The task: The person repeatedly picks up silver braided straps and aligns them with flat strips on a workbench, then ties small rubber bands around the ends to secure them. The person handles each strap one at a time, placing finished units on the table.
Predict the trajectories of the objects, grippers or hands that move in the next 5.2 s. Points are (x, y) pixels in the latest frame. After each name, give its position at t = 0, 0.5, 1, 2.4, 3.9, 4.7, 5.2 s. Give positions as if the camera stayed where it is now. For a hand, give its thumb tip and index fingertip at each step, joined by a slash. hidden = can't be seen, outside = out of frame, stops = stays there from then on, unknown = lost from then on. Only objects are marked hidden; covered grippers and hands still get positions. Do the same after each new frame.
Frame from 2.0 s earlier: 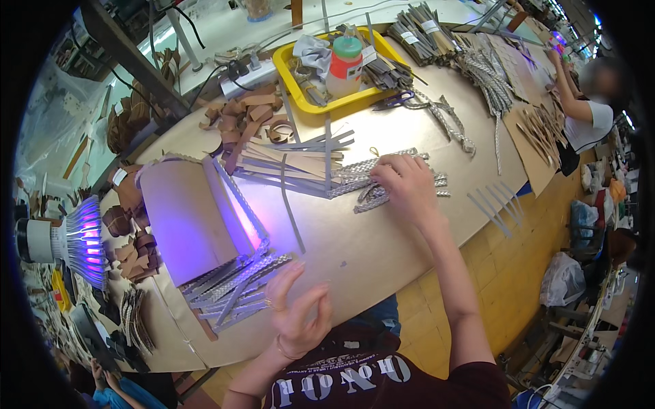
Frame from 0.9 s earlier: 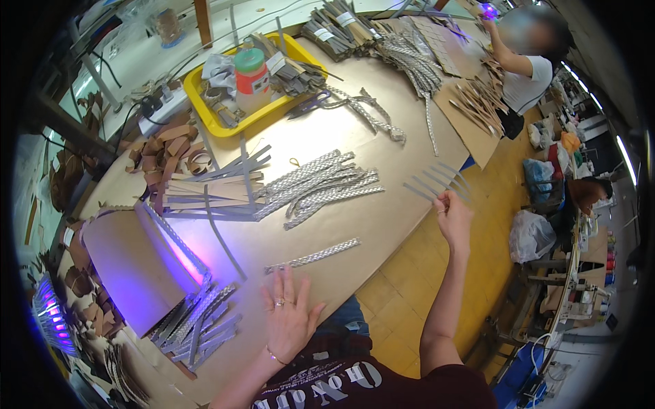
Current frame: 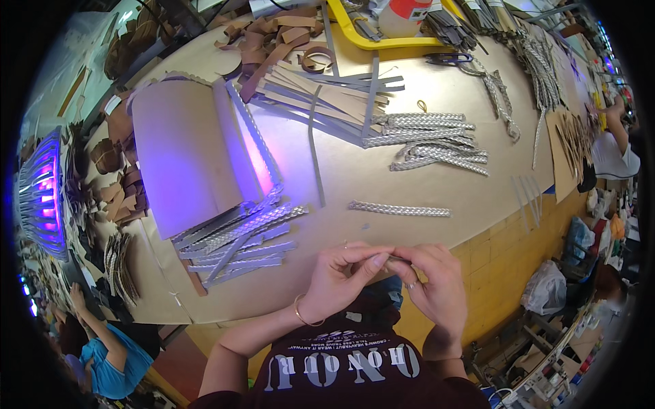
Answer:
short gray flat strip: (395, 260) (378, 216) (390, 216) (402, 209) (405, 208) (413, 208) (411, 207)
left hand: (381, 259)/(389, 245) (353, 231)/(352, 205) (354, 235)/(354, 211) (355, 238)/(349, 207) (375, 253)/(378, 213) (384, 250)/(387, 216) (384, 248)/(389, 214)
right hand: (390, 267)/(397, 247) (383, 216)/(385, 216) (371, 211)/(379, 217) (388, 214)/(397, 217) (410, 216)/(416, 221) (417, 223)/(426, 224) (419, 215)/(426, 217)

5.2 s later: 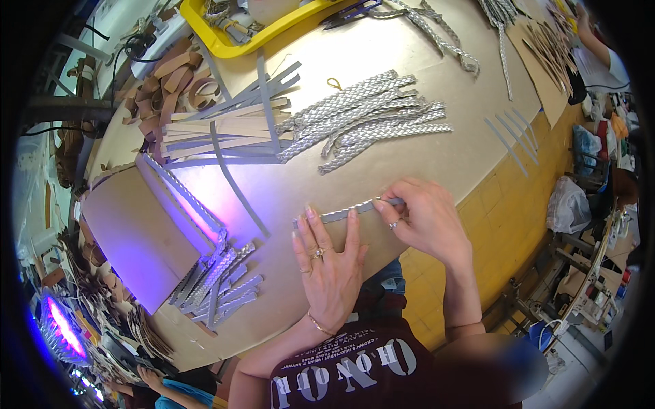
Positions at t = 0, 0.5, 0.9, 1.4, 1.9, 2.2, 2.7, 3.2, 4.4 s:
silver braided strap: (353, 208) (355, 205) (352, 208) (353, 206) (353, 205) (354, 204) (347, 201) (340, 220) (209, 260)
short gray flat strip: (353, 212) (356, 210) (354, 210) (355, 208) (355, 207) (356, 206) (348, 204) (338, 227) hidden
left hand: (359, 245)/(351, 211) (374, 244)/(357, 206) (374, 243)/(356, 206) (382, 232)/(377, 198) (382, 233)/(376, 199) (384, 233)/(376, 198) (351, 243)/(322, 207) (326, 239)/(322, 233) (360, 252)/(332, 211)
right hand: (381, 205)/(391, 203) (394, 200)/(408, 200) (399, 192)/(408, 194) (397, 194)/(408, 195) (409, 185)/(417, 193) (409, 183)/(417, 193) (418, 177)/(432, 178) (417, 157)/(425, 155) (488, 152)/(495, 150)

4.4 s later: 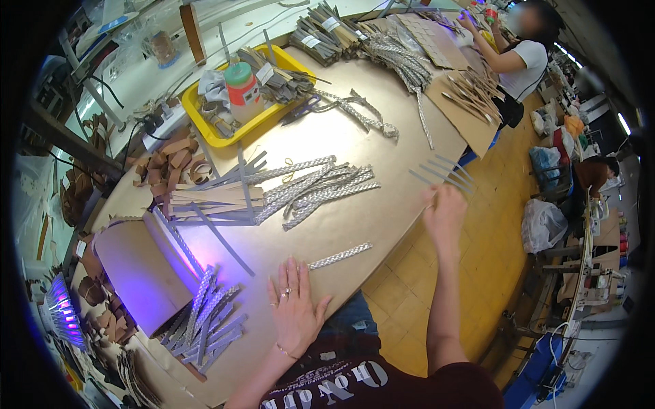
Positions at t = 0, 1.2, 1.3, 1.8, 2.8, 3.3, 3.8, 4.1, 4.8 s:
silver braided strap: (330, 260) (312, 265) (312, 265) (312, 265) (320, 261) stops
short gray flat strip: (430, 184) (322, 298) (320, 298) (311, 298) (312, 269) (313, 269) (312, 267) (318, 268) (318, 267)
left hand: (327, 297)/(299, 264) (305, 306)/(307, 301) (303, 307)/(305, 302) (310, 300)/(309, 296) (296, 299)/(282, 279) (297, 300)/(281, 279) (298, 304)/(286, 284) outside (345, 383)/(361, 385)
right hand: (421, 196)/(428, 193) (350, 297)/(358, 292) (349, 294)/(358, 289) (322, 301)/(321, 280) (292, 272)/(301, 272) (311, 271)/(321, 269) (311, 271)/(320, 271) (308, 270)/(315, 269) (301, 266)/(308, 264)

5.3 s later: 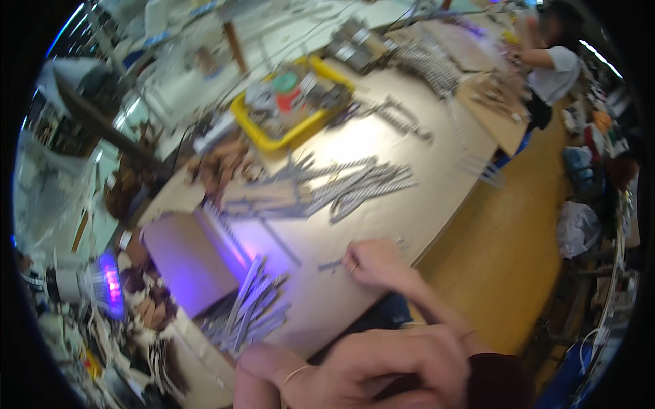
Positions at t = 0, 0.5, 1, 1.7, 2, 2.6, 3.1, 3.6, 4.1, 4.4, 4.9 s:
silver braided strap: (361, 256) (362, 255) (359, 258) (361, 259) (362, 256) (361, 257) (334, 271) stops
short gray flat strip: (361, 261) (363, 259) (362, 262) (363, 263) (364, 260) (362, 261) (335, 275) stops
left hand: (408, 404)/(422, 396) outside/(438, 363) (363, 297)/(336, 266) (364, 298)/(347, 266) (368, 293)/(350, 263) (375, 292)/(359, 261) (364, 306)/(334, 274) (370, 304)/(338, 275) (380, 297)/(354, 267) stops
right hand: (347, 260)/(355, 260) (350, 260)/(354, 261) (358, 259)/(369, 259) (360, 258)/(371, 258) (371, 255)/(385, 255) (374, 252)/(385, 254) (349, 268)/(361, 268) (367, 259)/(378, 262) (374, 258)/(384, 257) (376, 251)/(383, 253) (374, 251)/(384, 254)

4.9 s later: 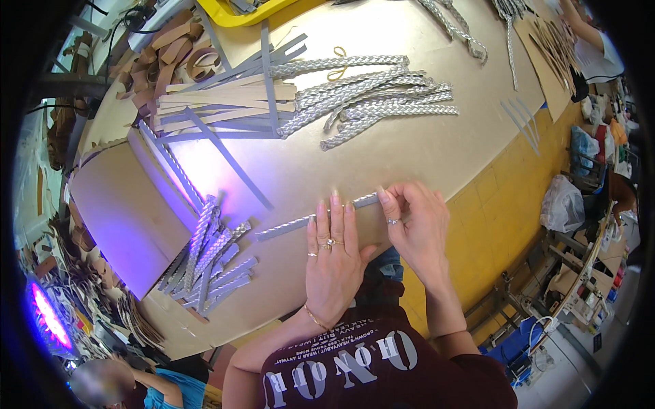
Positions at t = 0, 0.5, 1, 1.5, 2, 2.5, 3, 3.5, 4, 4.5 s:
silver braided strap: (323, 213) (324, 213) (321, 210) (342, 238) hidden hidden hidden hidden hidden hidden
short gray flat strip: (323, 217) (324, 216) (322, 213) (343, 239) hidden hidden hidden hidden hidden hidden
silver braided strap: hidden hidden hidden hidden hidden (349, 93) (360, 183) stops
short gray flat strip: (519, 128) (519, 128) (519, 128) (519, 128) (519, 128) (519, 128) (519, 128) (514, 121) (379, 247) (370, 253)
left hand: (372, 245)/(344, 205) (372, 246)/(347, 205) (355, 253)/(331, 209) (318, 254)/(314, 245) (207, 296)/(193, 297) (326, 261)/(328, 261) (361, 247)/(340, 204) (358, 257)/(359, 229) (338, 259)/(339, 235) (344, 243)/(342, 238)
right hand: (380, 193)/(391, 198) (379, 192)/(390, 196) (360, 231)/(367, 189) (435, 179)/(442, 152) (345, 112)/(347, 96) (321, 116)/(321, 103) (422, 185)/(432, 172) (516, 117)/(519, 125) (397, 253)/(410, 246) (356, 244)/(368, 223)

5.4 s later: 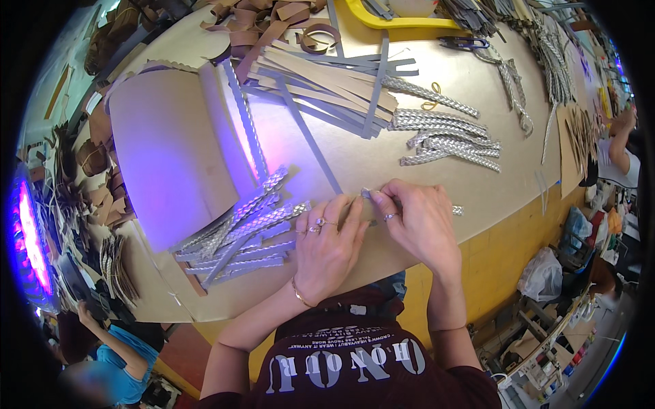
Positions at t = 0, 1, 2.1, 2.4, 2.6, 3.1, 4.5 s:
silver braided strap: (411, 202) (406, 202) (395, 199) (388, 209) (376, 209) stops
short gray flat strip: (407, 212) (411, 206) (407, 203) (400, 215) (385, 214) stops
left hand: (360, 226)/(360, 201) (355, 226)/(356, 193) (373, 240)/(349, 189) (379, 256)/(368, 208) (372, 253)/(350, 205) (384, 258)/(361, 205) (394, 261)/(395, 214)
right hand: (377, 194)/(384, 200) (412, 208)/(417, 215) (409, 206)/(411, 213) (390, 214)/(395, 221) (378, 216)/(385, 222) (406, 217)/(412, 224) (424, 220)/(431, 227)

